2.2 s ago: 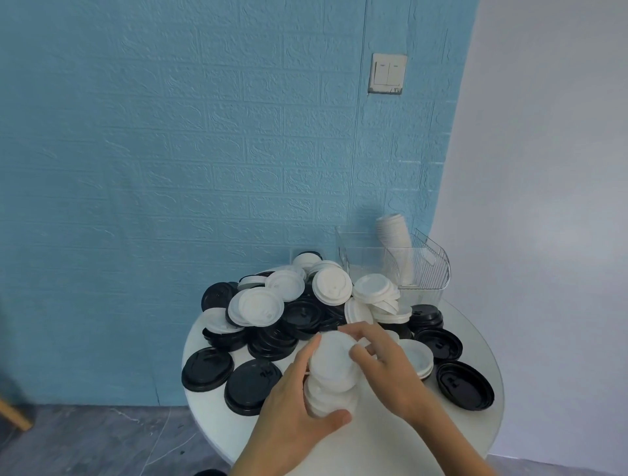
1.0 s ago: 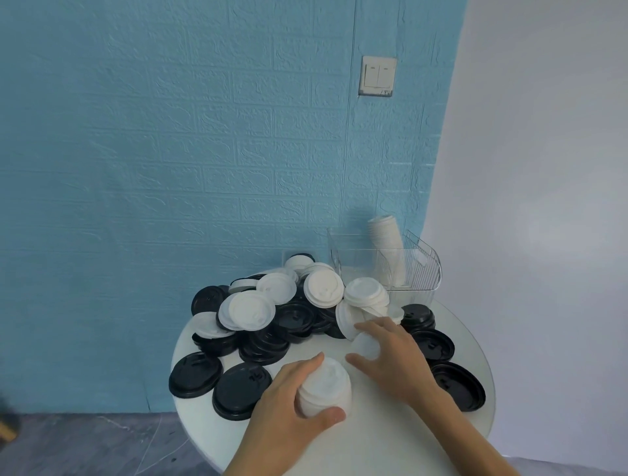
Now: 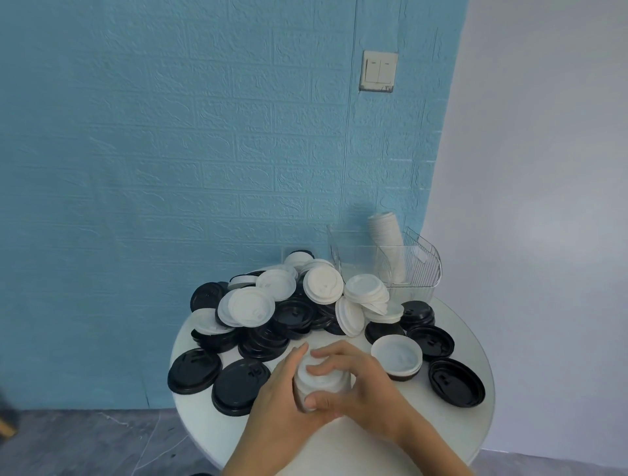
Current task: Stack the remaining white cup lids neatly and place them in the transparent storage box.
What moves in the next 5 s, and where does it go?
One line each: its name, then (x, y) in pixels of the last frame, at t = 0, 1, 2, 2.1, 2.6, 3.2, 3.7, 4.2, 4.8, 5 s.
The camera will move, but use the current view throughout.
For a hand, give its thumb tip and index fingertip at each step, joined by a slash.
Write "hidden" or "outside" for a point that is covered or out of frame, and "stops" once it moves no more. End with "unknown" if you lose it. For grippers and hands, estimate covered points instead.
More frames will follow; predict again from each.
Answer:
white cup lid: (396, 353) (381, 342) (367, 325) (347, 342) (324, 368) hidden hidden hidden hidden hidden
white cup lid: hidden hidden (373, 361) (373, 361) (373, 361) (373, 361) (375, 358) (376, 356) (362, 326) (339, 352)
left hand: (346, 417)/(312, 341) (345, 410)/(320, 345) (345, 412)/(317, 342) (344, 413)/(310, 336) (347, 409)/(314, 334) (347, 412)/(328, 348) (345, 412)/(325, 345) (346, 412)/(325, 345) (347, 412)/(322, 344) (347, 410)/(312, 338)
right hand: (304, 407)/(307, 380) (362, 356)/(360, 314) (347, 335)/(366, 308) (328, 357)/(351, 326) (311, 385)/(314, 354) (357, 342)/(353, 323) (359, 370)/(363, 328) (352, 389)/(360, 333) (342, 345)/(365, 313) (319, 373)/(339, 339)

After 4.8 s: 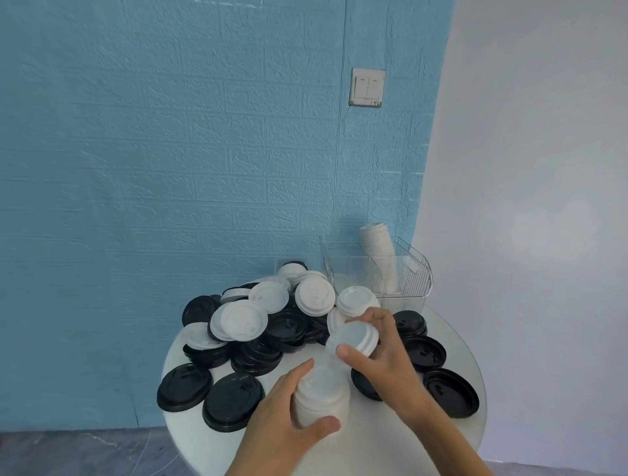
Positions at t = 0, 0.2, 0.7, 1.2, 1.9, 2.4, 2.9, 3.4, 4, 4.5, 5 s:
white cup lid: (352, 341) (331, 366) (321, 377) hidden hidden hidden hidden hidden hidden hidden hidden
white cup lid: (356, 299) (356, 299) (356, 299) (356, 299) (355, 299) (364, 304) (349, 318) (328, 370) (325, 375) (322, 378) hidden
left hand: (341, 426)/(315, 357) (341, 424)/(305, 352) (340, 427)/(312, 345) (344, 427)/(327, 364) (339, 423)/(325, 359) (342, 418)/(322, 358) (342, 422)/(323, 359) (339, 423)/(307, 359) (345, 412)/(313, 340) (348, 426)/(321, 350) (352, 412)/(328, 372)
right hand: (335, 358)/(357, 325) (312, 387)/(332, 352) (302, 411)/(319, 367) (315, 406)/(328, 376) (335, 311)/(350, 286) (349, 323)/(360, 290) (332, 344)/(340, 297) (318, 409)/(315, 347) (310, 400)/(312, 356) (304, 411)/(310, 362) (352, 312)/(355, 308)

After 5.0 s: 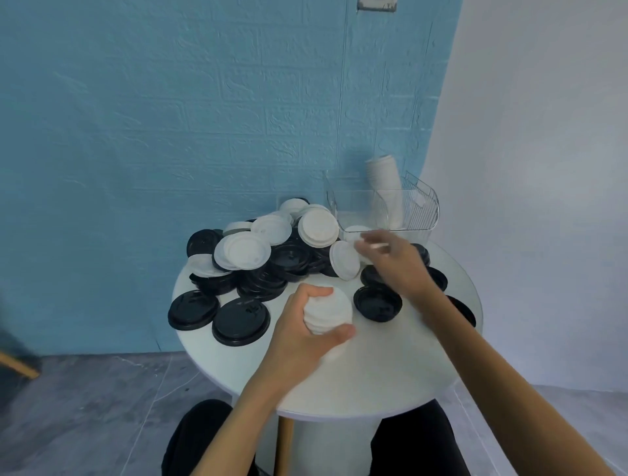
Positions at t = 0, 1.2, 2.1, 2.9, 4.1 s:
white cup lid: (374, 246) (324, 292) hidden hidden hidden
white cup lid: (344, 259) (344, 259) (341, 261) (321, 295) hidden
white cup lid: (318, 227) (318, 227) (318, 227) (318, 227) (342, 233)
left hand: (354, 329)/(332, 295) (354, 320)/(307, 280) (354, 321)/(328, 282) (350, 318)/(313, 265) (353, 313)/(324, 275)
right hand: (356, 240)/(359, 238) (310, 312)/(316, 273) (324, 277)/(348, 241) (302, 302)/(300, 293) (322, 241)/(332, 206)

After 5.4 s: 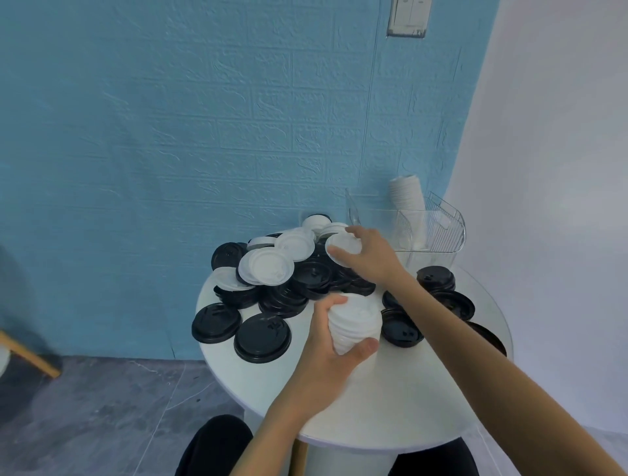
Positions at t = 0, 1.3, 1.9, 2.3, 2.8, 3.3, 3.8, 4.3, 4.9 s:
stack of white cup lids: (354, 331) (353, 332) (354, 329) (355, 322) (356, 321) (356, 326) (355, 317) (352, 324) (335, 328)
white cup lid: (342, 246) (354, 306) hidden hidden hidden hidden hidden hidden hidden
white cup lid: (396, 280) (396, 280) (393, 279) (391, 278) (389, 266) (376, 266) (356, 287) hidden hidden
left hand: (381, 341)/(349, 296) (373, 341)/(336, 282) (381, 328)/(353, 294) (384, 322)/(356, 289) (383, 324)/(356, 289) (385, 315)/(353, 281) (380, 315)/(344, 264) (371, 308)/(351, 280) (353, 321)/(331, 290)
right hand: (329, 248)/(345, 231) (343, 337)/(336, 292) (369, 278)/(364, 264) (381, 293)/(381, 273) (390, 274)/(389, 270) (372, 264)/(372, 236) (355, 278)/(342, 274) (349, 282)/(335, 281) (254, 265)/(255, 237)

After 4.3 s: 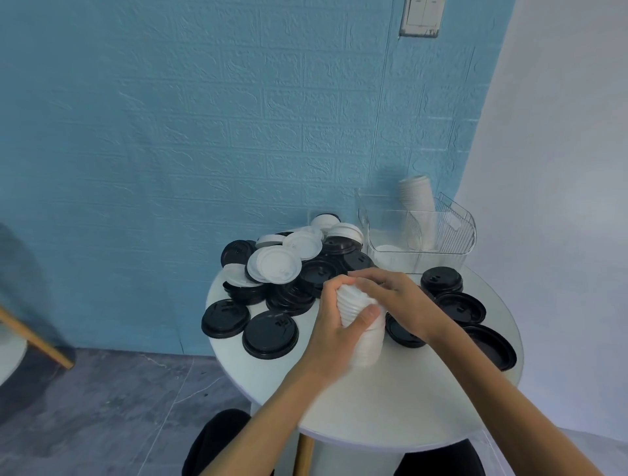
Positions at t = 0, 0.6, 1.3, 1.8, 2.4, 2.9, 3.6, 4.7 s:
stack of white cup lids: (360, 322) (343, 326) (341, 323) (344, 315) (344, 309) (345, 306) (343, 308) (339, 306)
white cup lid: (279, 264) (279, 263) (313, 232) (346, 283) (343, 282) hidden hidden hidden
left hand: (380, 307)/(359, 278) (361, 318)/(340, 288) (359, 319)/(338, 288) (360, 303)/(324, 263) (364, 302)/(340, 274) (335, 276)/(341, 262) (342, 269)/(339, 266) (349, 272)/(335, 265)
right hand: (358, 281)/(343, 280) (265, 262)/(265, 235) (296, 248)/(296, 204) (339, 300)/(348, 260) (339, 294)/(331, 269) (345, 277)/(340, 266) (356, 265)/(334, 272) (294, 250)/(292, 214)

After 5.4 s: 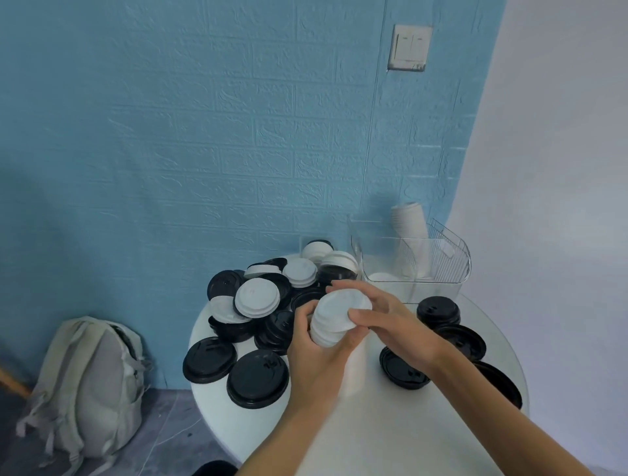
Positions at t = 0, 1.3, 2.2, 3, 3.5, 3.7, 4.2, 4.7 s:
stack of white cup lids: (339, 348) (344, 341) (343, 341) (333, 340) stops
white cup lid: (383, 281) (383, 287) (341, 299) (331, 316) hidden hidden hidden hidden
white cup lid: (257, 297) (257, 297) (257, 297) (257, 297) (253, 298) (270, 295) (329, 285) (326, 313)
left hand: (369, 326)/(331, 300) (372, 333)/(338, 298) (374, 330)/(342, 299) (363, 330)/(322, 294) (360, 330)/(316, 292) (359, 329)/(316, 294) (359, 328)/(314, 294) (358, 331)/(320, 289)
right hand: (345, 315)/(334, 285) (364, 282)/(375, 275) (339, 307)/(350, 287) (320, 294)/(314, 289) (261, 323)/(237, 281) unknown

